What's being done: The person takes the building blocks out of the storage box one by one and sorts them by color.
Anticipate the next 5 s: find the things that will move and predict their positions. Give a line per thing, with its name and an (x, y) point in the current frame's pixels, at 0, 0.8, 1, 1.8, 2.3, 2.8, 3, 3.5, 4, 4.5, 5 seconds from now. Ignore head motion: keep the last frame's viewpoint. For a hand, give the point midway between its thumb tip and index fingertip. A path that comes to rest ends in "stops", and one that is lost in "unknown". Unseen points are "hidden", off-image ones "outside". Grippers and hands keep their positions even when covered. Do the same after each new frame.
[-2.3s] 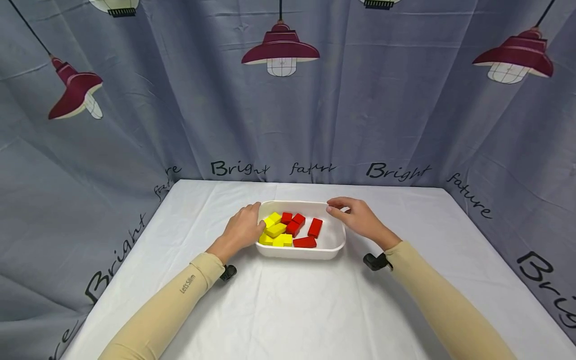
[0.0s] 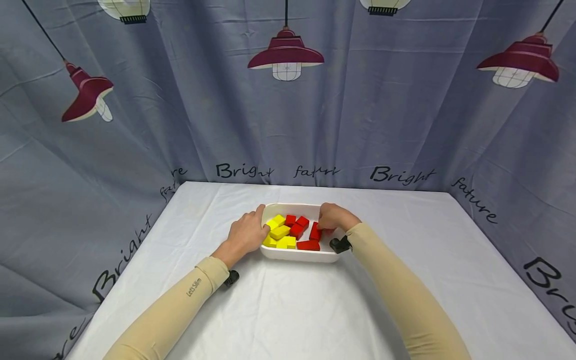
red rectangular block: (315, 231) (313, 231) (313, 231) (312, 234) (314, 237) (315, 238) (315, 238) (314, 233) (317, 221) (326, 211) (341, 205)
right hand: (327, 226) (320, 233) (320, 234) (320, 235) (320, 233) (323, 231) (324, 231) (325, 228) (329, 217) (339, 208) (355, 202)

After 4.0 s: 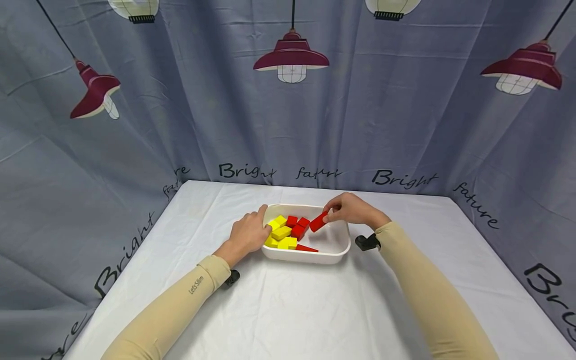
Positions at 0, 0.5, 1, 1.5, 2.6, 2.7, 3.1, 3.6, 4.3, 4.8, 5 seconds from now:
red rectangular block: (319, 222) (328, 212) (343, 207) (355, 205) (358, 218) stops
right hand: (331, 219) (341, 209) (357, 204) (368, 204) (372, 220) (372, 220) (371, 221) (371, 219) stops

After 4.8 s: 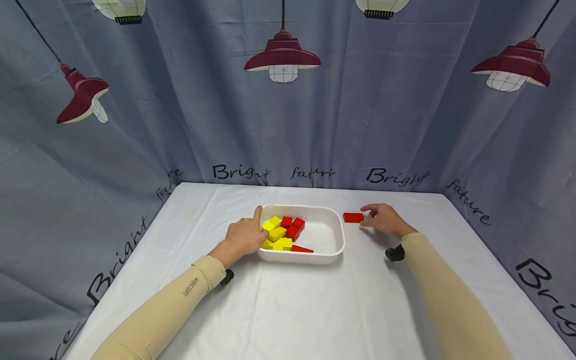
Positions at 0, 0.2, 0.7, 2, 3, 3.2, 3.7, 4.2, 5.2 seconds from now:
right hand: (368, 217) (364, 215) (348, 215) (321, 220) (313, 230) (314, 235) (314, 244) (317, 247) (317, 237)

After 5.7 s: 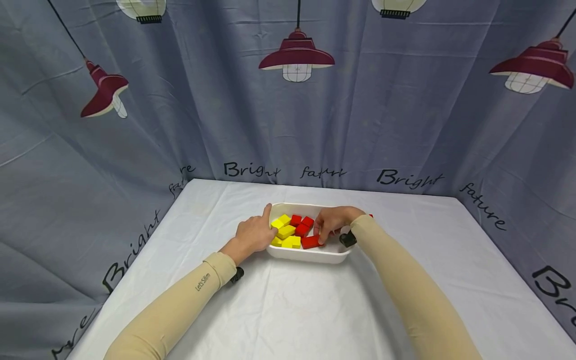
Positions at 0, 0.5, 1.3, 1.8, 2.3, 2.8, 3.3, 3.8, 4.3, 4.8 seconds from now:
red triangular block: (311, 242) (312, 242) (312, 241) (314, 238) (320, 227) (335, 218) (354, 210) (370, 209) (380, 214) (387, 218)
right hand: (325, 241) (326, 242) (328, 240) (330, 237) (337, 228) (352, 219) (369, 213) (384, 213) (393, 217) (401, 219)

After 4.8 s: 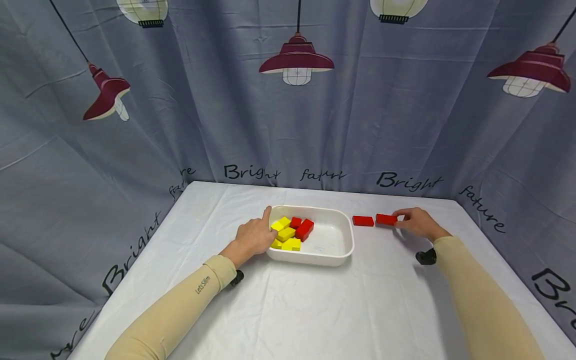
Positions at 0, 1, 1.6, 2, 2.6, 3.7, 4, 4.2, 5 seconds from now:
right hand: (401, 221) (402, 225) (394, 220) (379, 217) (359, 214) (324, 221) (320, 221) (317, 221) (315, 226)

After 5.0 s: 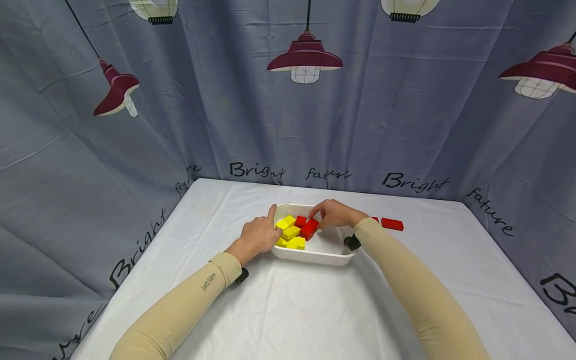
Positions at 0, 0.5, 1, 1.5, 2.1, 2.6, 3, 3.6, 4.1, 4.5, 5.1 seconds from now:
red cube block: (312, 225) (313, 227) (317, 223) (325, 215) (343, 213) (359, 211) (368, 216) (369, 226) stops
right hand: (320, 225) (323, 227) (326, 223) (336, 216) (354, 213) (370, 211) (379, 216) (380, 226) (376, 226) (376, 225) (373, 220)

